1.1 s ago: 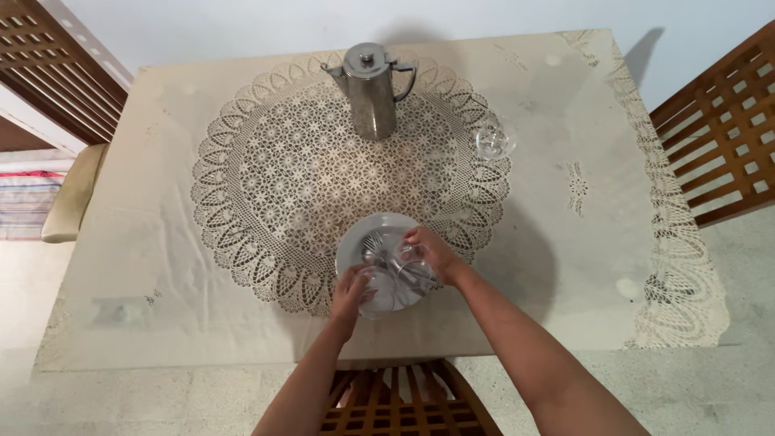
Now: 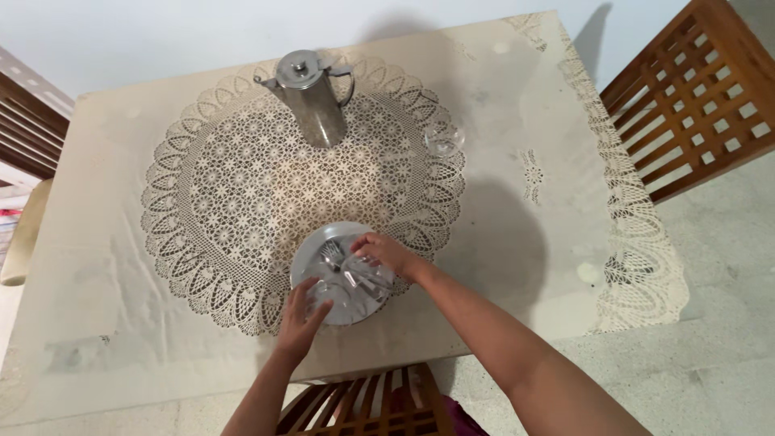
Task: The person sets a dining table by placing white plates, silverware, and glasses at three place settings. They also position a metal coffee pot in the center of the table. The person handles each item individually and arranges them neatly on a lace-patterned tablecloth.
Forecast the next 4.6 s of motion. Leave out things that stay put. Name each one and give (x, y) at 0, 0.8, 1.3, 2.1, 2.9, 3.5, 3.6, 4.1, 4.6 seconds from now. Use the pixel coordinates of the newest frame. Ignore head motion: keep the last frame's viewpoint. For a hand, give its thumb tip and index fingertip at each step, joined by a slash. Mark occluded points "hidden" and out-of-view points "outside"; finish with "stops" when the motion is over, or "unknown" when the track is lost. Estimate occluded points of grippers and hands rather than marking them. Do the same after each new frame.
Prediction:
clear drinking glass: (443, 139) (443, 139) (440, 152) (329, 215) (331, 234) (333, 237) (333, 237) (330, 241) (330, 243)
left hand: (329, 305)/(317, 281) (372, 154)/(375, 159) (362, 163)/(370, 167) (311, 210)/(300, 207) (318, 225)/(304, 219) (325, 237)/(310, 216) (325, 238)/(310, 217) (329, 240)/(310, 219) (313, 231)/(301, 217)
right hand: (359, 252)/(354, 251) (469, 127)/(470, 133) (452, 122)/(447, 132) (346, 188)/(327, 202) (342, 211)/(334, 209) (344, 216)/(341, 214) (344, 217)/(342, 217) (343, 220)/(341, 219) (351, 211)/(350, 210)

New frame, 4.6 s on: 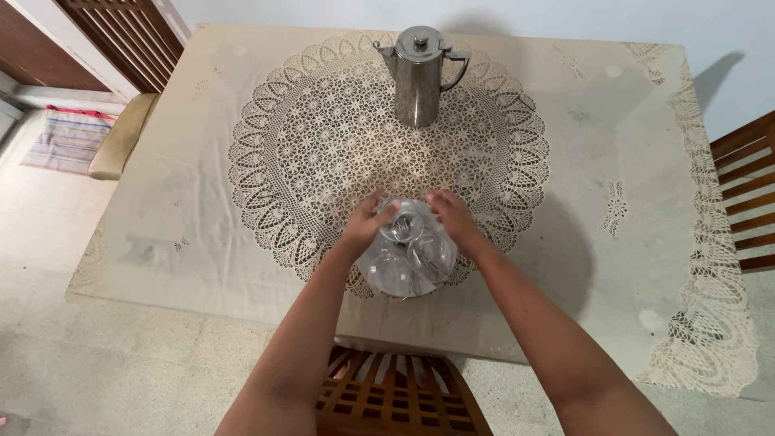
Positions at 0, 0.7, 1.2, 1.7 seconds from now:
white plate stack: (406, 251) (409, 248) (412, 251) (447, 228)
clear drinking glass: (401, 223) (401, 224) (404, 226) (431, 181)
clear drinking glass: (390, 270) (391, 271) (393, 273) (421, 254)
clear drinking glass: (430, 254) (435, 256) (439, 259) (480, 233)
bunch of metal cutlery: (411, 245) (414, 245) (417, 248) (451, 218)
left hand: (393, 208)/(381, 191) (357, 236)/(373, 239) (368, 236)/(376, 240) (394, 196)/(417, 200)
right hand: (433, 198)/(428, 196) (459, 236)/(445, 241) (463, 238)/(449, 239) (508, 206)/(487, 211)

